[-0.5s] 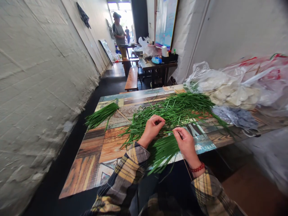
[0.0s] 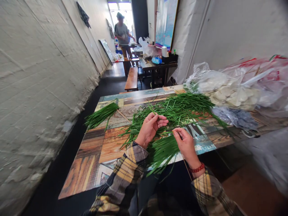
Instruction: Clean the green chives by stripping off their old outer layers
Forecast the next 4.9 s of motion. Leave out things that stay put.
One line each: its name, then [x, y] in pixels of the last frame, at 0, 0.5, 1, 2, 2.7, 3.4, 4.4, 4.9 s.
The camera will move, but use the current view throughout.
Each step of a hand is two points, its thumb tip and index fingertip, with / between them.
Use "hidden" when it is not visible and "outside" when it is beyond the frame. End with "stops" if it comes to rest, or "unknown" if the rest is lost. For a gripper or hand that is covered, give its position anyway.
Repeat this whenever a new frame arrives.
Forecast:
left hand: [159, 116]/[158, 118] [171, 127]/[168, 123] [174, 134]/[171, 132] [172, 132]/[172, 132] [173, 131]/[172, 132] stops

